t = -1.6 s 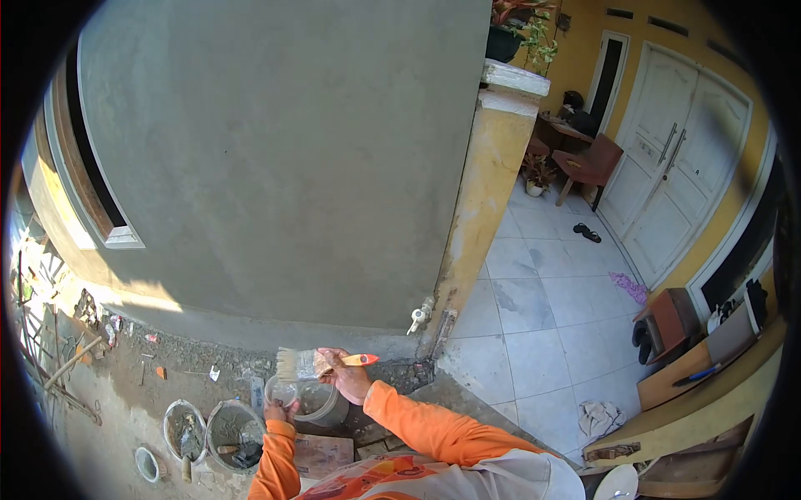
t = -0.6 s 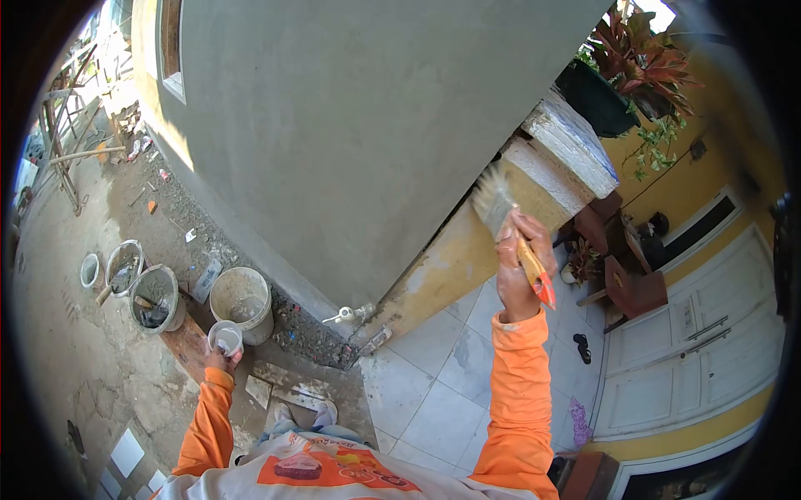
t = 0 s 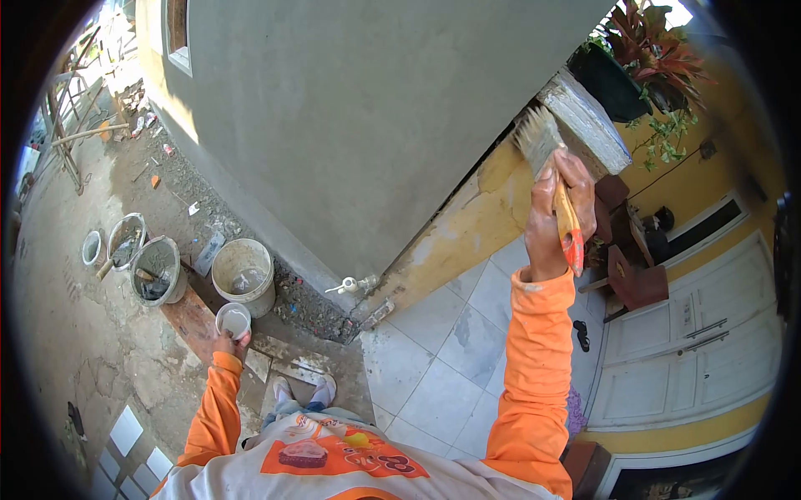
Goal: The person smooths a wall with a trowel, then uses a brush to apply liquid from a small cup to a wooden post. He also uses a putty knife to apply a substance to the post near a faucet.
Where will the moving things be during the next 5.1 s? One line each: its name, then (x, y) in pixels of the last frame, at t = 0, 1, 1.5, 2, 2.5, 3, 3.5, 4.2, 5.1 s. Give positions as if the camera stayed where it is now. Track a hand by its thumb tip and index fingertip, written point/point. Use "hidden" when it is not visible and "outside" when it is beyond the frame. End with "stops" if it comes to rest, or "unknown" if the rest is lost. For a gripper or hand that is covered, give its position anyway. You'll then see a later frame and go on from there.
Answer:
paintbrush with orange-tipped wooden handle: (552, 175) (469, 243) (442, 254) (414, 298) (295, 345) (267, 351) (552, 222) (466, 281) (538, 250)
small clear plastic cup: (233, 321) (229, 326) (237, 326) (251, 328) (288, 342) (262, 344) (255, 339) (285, 354) (297, 359)
left hand: (227, 323)/(226, 314) (224, 329)/(221, 315) (231, 331)/(227, 315) (245, 334)/(242, 319) (284, 346)/(289, 326) (258, 342)/(263, 326) (248, 342)/(250, 327) (275, 360)/(271, 345) (287, 362)/(287, 347)
right hand: (549, 176)/(557, 156) (466, 242)/(471, 225) (436, 258)/(440, 245) (412, 298)/(414, 289) (291, 344)/(291, 334) (267, 352)/(266, 339) (554, 227)/(565, 210) (463, 286)/(463, 280) (539, 259)/(544, 246)

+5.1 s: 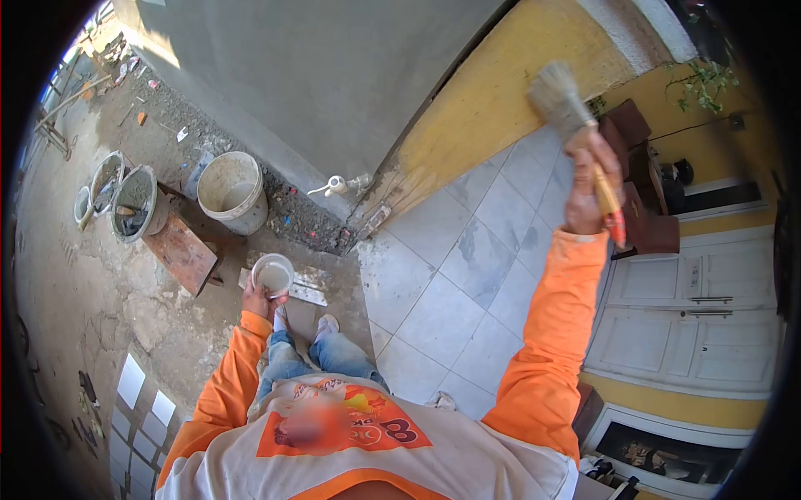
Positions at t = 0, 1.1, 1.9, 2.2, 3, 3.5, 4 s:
paintbrush with orange-tipped wooden handle: (579, 137) (416, 189) (374, 215) (369, 209) (386, 198) (387, 203) (379, 210)
small clear plastic cup: (273, 275) (294, 259) (309, 240) (314, 240) (307, 242) stops
left hand: (262, 279)/(261, 261) (285, 259)/(287, 247) (303, 244)/(305, 230) (308, 242)/(310, 230) (301, 245)/(303, 232) stops
right hand: (580, 149)/(587, 133) (417, 190)/(417, 181) (373, 211)/(372, 207) (370, 205)/(370, 201) (388, 194)/(387, 192) (383, 197)/(384, 195) (379, 204)/(377, 203)

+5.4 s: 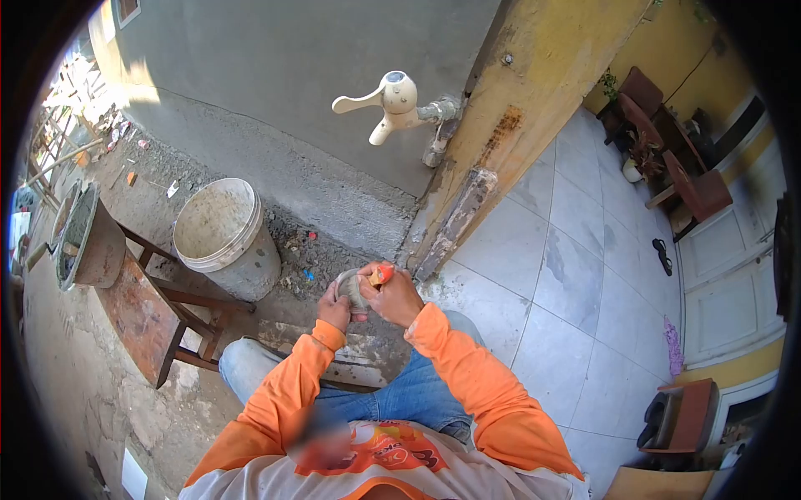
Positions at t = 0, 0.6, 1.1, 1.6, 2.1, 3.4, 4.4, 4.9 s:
paintbrush with orange-tipped wooden handle: (368, 282) (465, 217) (437, 216) (408, 253) (403, 267) (583, 143) (513, 228) (474, 272)
small clear plastic cup: (352, 291) (357, 287) (331, 272) (331, 274) (336, 277) (359, 285) (349, 294) (339, 315)
left hand: (346, 295)/(350, 272) (344, 291)/(344, 270) (322, 281)/(321, 261) (321, 280)/(321, 261) (324, 279)/(325, 262) (347, 290)/(351, 270) (338, 294)/(342, 279) (330, 320)/(331, 301)
right hand: (366, 275)/(366, 270) (463, 210)/(471, 197) (432, 211)/(435, 199) (404, 252)/(405, 241) (405, 265)/(406, 258) (589, 142)/(592, 126) (509, 231)/(514, 224) (467, 270)/(469, 262)

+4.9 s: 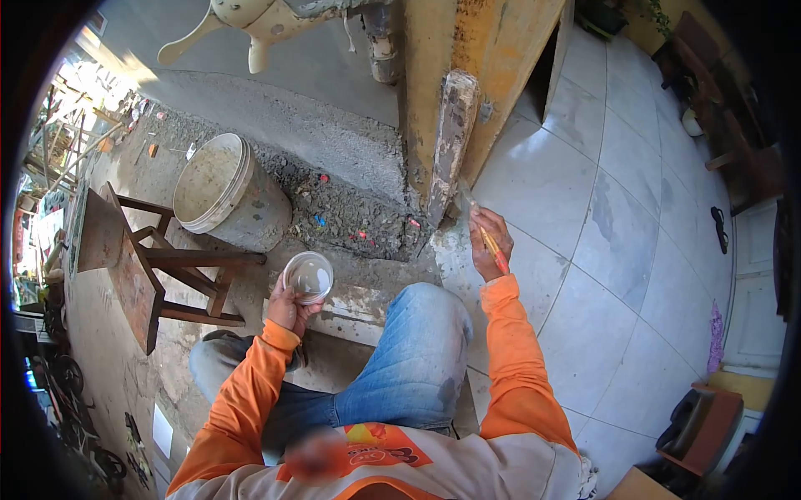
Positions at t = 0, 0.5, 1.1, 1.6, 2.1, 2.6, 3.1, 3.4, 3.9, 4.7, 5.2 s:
paintbrush with orange-tipped wooden handle: (481, 226) (445, 277) (516, 155) (451, 230) (362, 226) (285, 196) (263, 184) (249, 176) (222, 161) (207, 348) (207, 348)
small clear plastic cup: (308, 278) (306, 271) (297, 275) (291, 267) (281, 274) (236, 289) hidden hidden hidden hidden (209, 322)
putty knife with wooden handle: hidden hidden hidden hidden hidden (78, 252) (78, 252) (78, 252) (78, 252) (78, 252) (104, 240)
left hand: (295, 283)/(299, 261) (293, 275)/(299, 260) (286, 278)/(290, 260) (282, 269)/(285, 252) (271, 276)/(271, 258) (224, 294)/(228, 285) (224, 288)/(232, 285) (230, 299)/(236, 295) (224, 301)/(232, 296) (205, 317)/(209, 308) (203, 327)/(201, 315)
right hand: (471, 222)/(474, 213) (428, 273)/(425, 269) (346, 176)/(344, 159) (386, 231)/(387, 226) (251, 265)/(258, 265) (181, 274)/(186, 270) (208, 286)/(201, 292) (198, 287)/(191, 291) (116, 239)/(122, 235) (70, 286)/(76, 282) (73, 249)/(71, 236)

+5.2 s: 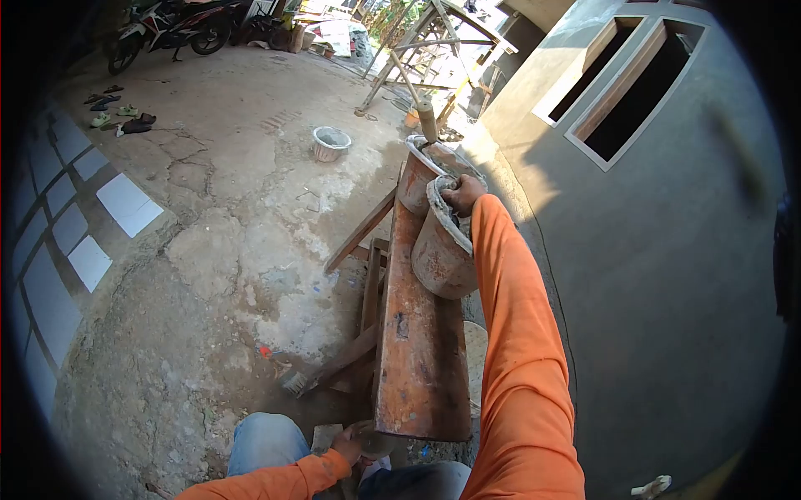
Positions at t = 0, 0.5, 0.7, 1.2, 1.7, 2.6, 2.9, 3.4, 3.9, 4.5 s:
small clear plastic cup: (374, 440) (390, 458) (396, 465) (434, 470) (433, 475) (427, 469) stops
putty knife with wooden handle: (495, 313) (532, 418) (541, 452) outside outside outside outside outside outside outside

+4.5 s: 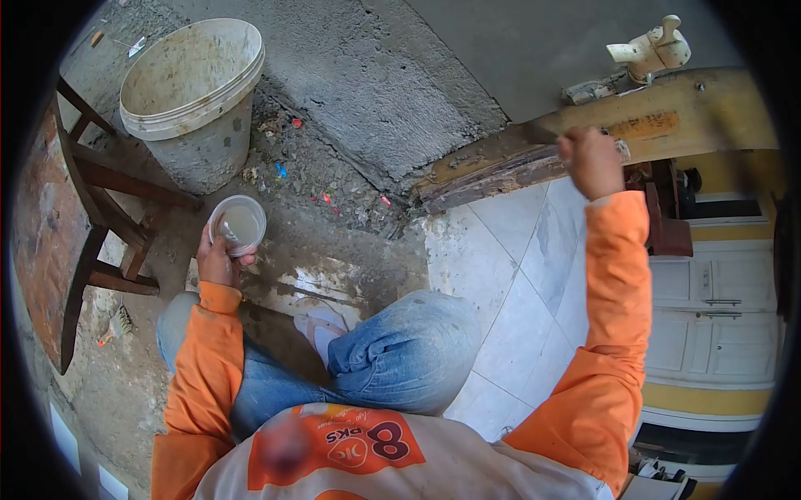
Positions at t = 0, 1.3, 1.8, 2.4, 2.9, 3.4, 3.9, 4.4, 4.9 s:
putty knife with wooden handle: (548, 135) (471, 161) (502, 155) (492, 158) (444, 174) (461, 170) (435, 175) (435, 185) (444, 181)
right hand: (555, 138)/(560, 139) (487, 166)/(495, 163) (500, 165)/(506, 162) (495, 161)/(500, 162) (463, 168)/(470, 173) (464, 174)/(468, 175) (447, 174)/(452, 174) (445, 191)/(443, 184) (448, 184)/(450, 177)

